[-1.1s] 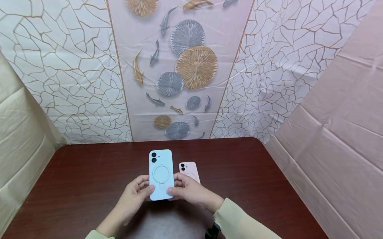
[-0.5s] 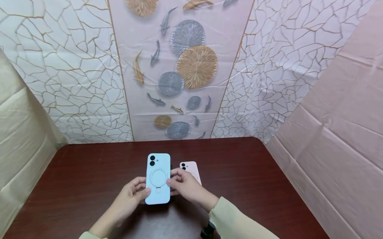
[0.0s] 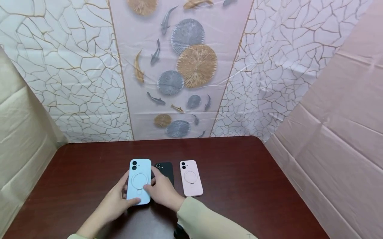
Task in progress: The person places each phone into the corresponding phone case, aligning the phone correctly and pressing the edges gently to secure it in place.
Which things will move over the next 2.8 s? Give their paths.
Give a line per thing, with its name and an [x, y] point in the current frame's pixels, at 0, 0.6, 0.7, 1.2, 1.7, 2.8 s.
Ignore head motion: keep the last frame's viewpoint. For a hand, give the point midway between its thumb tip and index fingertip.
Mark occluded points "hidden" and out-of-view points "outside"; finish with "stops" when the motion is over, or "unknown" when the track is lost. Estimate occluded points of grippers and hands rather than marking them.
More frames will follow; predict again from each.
phone in light blue case: [139, 181] [130, 183] [130, 183] [129, 183] [130, 186] hidden
left hand: [140, 183] [130, 188] stops
right hand: [152, 174] [142, 177] [142, 177] [142, 177] [141, 180] unknown

